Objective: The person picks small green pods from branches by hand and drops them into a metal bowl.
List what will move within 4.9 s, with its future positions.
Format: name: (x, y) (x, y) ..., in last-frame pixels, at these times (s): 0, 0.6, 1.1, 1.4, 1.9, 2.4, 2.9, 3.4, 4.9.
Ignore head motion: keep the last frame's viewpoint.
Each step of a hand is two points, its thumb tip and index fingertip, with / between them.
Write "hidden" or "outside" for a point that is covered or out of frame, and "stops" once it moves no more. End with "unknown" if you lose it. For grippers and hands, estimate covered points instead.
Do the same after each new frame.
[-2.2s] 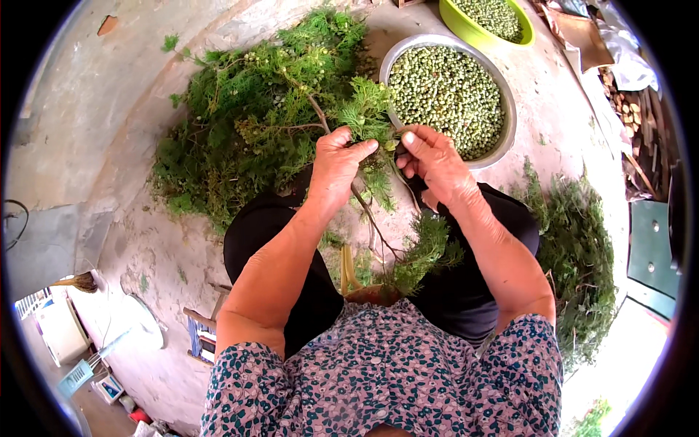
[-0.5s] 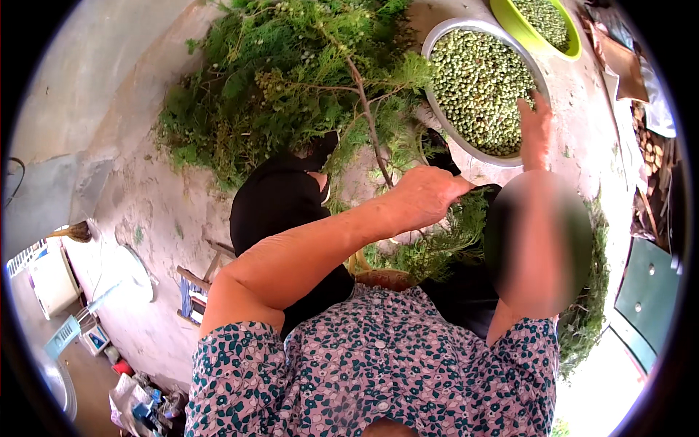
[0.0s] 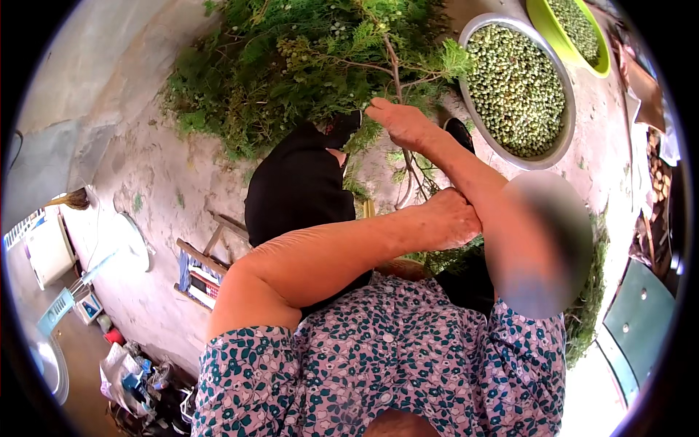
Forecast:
long cypress branch with green pods: (401, 118) (412, 108) (412, 93) (427, 74) (437, 72) (447, 70) (444, 67) (454, 68) (450, 71)
left hand: (472, 226)/(477, 221) (419, 114)/(399, 106) (462, 71)/(462, 69) (455, 54)/(449, 63) (477, 65)/(451, 68) (484, 63)/(482, 69) (474, 51)/(481, 50) (483, 65)/(493, 60) (483, 64)/(461, 71)
right hand: (388, 123)/(380, 118) (402, 95)/(401, 92) (421, 94)/(427, 81) (520, 55)/(509, 46) (486, 44)/(484, 30) (510, 42)/(504, 34) (535, 45)/(524, 36) (522, 52)/(506, 44) (511, 58)/(497, 46)

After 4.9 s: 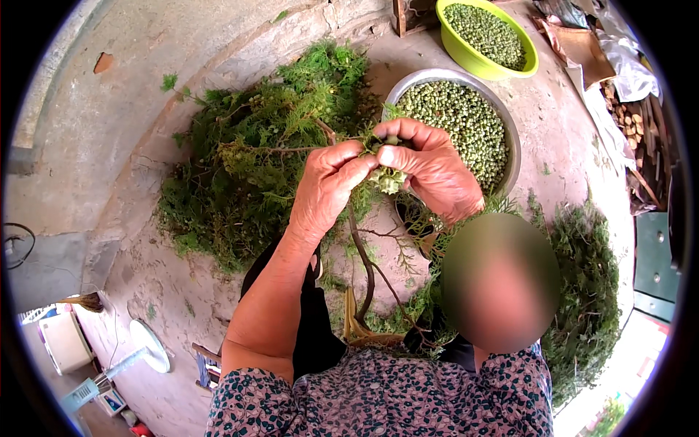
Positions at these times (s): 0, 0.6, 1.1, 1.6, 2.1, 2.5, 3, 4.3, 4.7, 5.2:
left hand: (370, 159)/(357, 172) (361, 140)/(367, 141) (370, 151)/(373, 150) (365, 144)/(368, 142) (350, 139)/(356, 137) (353, 130)/(360, 139) (355, 131)/(358, 140) (324, 121)/(337, 132) (327, 123)/(333, 134) (288, 115)/(302, 141)
right hand: (387, 143)/(377, 135) (415, 116)/(403, 115) (414, 116)/(405, 123) (403, 148)/(393, 124) (473, 101)/(485, 84) (411, 139)/(406, 115) (410, 110)/(400, 114) (494, 106)/(494, 94) (442, 135)/(436, 119) (419, 189)/(429, 185)

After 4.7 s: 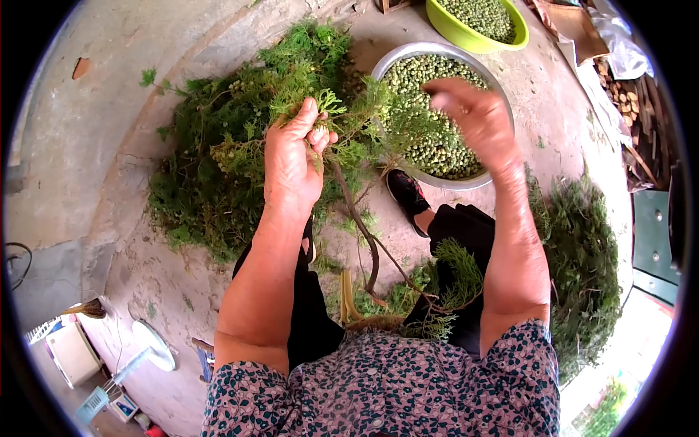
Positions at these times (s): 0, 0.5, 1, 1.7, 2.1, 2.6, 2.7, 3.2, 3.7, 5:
long cypress branch with green pods: (334, 162) (335, 167) (334, 171) (343, 176) (345, 178) (352, 197) (350, 188) (344, 174) (339, 182) (325, 174)
left hand: (308, 100)/(316, 111) (266, 96)/(282, 121) (383, 132)/(386, 141) (326, 172)/(320, 169) (320, 160)/(318, 147) (362, 157)/(358, 150) (364, 151)/(362, 150) (342, 129)/(349, 126) (334, 131)/(332, 142) (351, 131)/(348, 131)
right hand: (433, 107)/(426, 91) (411, 165)/(422, 160) (359, 175)/(351, 165) (361, 151)/(349, 166) (348, 193)/(344, 192) (353, 225)/(349, 219) (354, 233)/(346, 225) (355, 231)/(341, 225) (374, 169)/(370, 163) (384, 114)/(376, 108)

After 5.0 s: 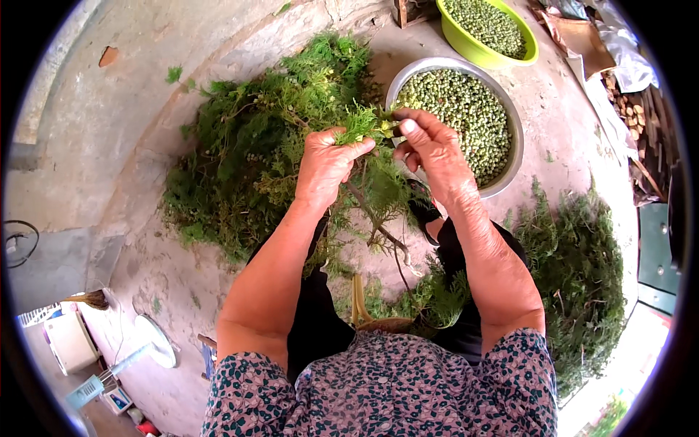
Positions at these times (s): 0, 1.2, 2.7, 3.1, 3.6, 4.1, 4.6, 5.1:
long cypress branch with green pods: (344, 180) (358, 182) (351, 181) (343, 182) (348, 181) (348, 181) (355, 182) (353, 189)
left hand: (370, 141)/(367, 140) (378, 147)/(375, 146) (358, 131)/(356, 129) (346, 140)/(351, 125) (371, 144)/(367, 137) (373, 140)/(368, 140) (381, 144)/(379, 143) (370, 146)/(365, 139)
right hand: (402, 126)/(394, 119) (399, 123)/(391, 120) (399, 120)/(391, 126) (390, 126)/(385, 130) (402, 119)/(391, 127) (383, 132)/(379, 125) (400, 124)/(391, 131) (427, 108)/(413, 120)

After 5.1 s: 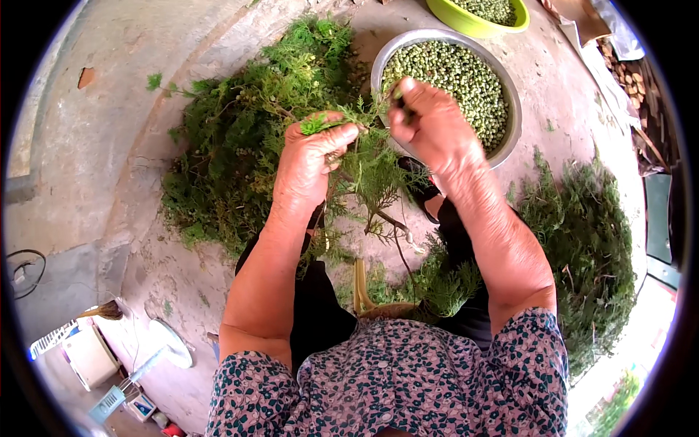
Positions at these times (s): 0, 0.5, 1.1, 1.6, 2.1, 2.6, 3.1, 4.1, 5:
long cypress branch with green pods: (336, 173) (335, 172) (325, 171) (320, 167) (334, 171) (344, 180) (321, 223) (318, 194) (287, 219)
small yellow-green sprig with pods: hidden hidden (396, 114) (387, 104) (392, 99) (401, 105) (387, 141) (418, 127) (373, 221)
left hand: (350, 126)/(345, 119) (324, 136)/(323, 132) (403, 220)/(389, 210) (354, 140)/(348, 135) (362, 143)/(362, 136) (350, 139)/(353, 142) (345, 194)/(350, 193) (397, 240)/(388, 241) (361, 185)/(367, 190)
right hand: (409, 80)/(395, 93) (420, 92)/(415, 88) (343, 142)/(345, 148) (365, 155)/(359, 157) (360, 141)/(357, 120) (428, 102)/(420, 97) (404, 191)/(393, 159) (396, 144)/(397, 146) (393, 209)/(385, 196)

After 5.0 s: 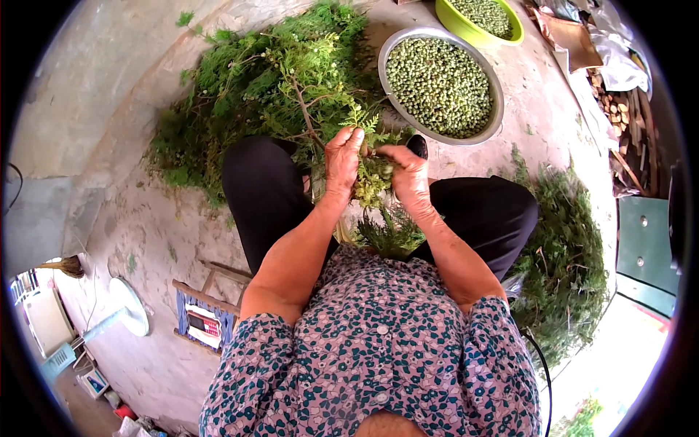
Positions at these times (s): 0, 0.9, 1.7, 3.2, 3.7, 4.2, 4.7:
small yellow-green sprig with pods: (369, 169) (367, 174) (350, 162) (385, 137) stops
left hand: (364, 131)/(368, 139) (376, 146)/(375, 146) (347, 114)/(348, 125) (382, 141)/(379, 146) (382, 145)/(370, 152) (387, 142)/(388, 139) (378, 137)/(378, 132)
right hand: (389, 161)/(383, 147) (383, 129)/(376, 126) (392, 147)/(388, 118) (416, 125)/(411, 116) (383, 130)/(401, 122) (399, 115)/(397, 126) (434, 116)/(431, 121)

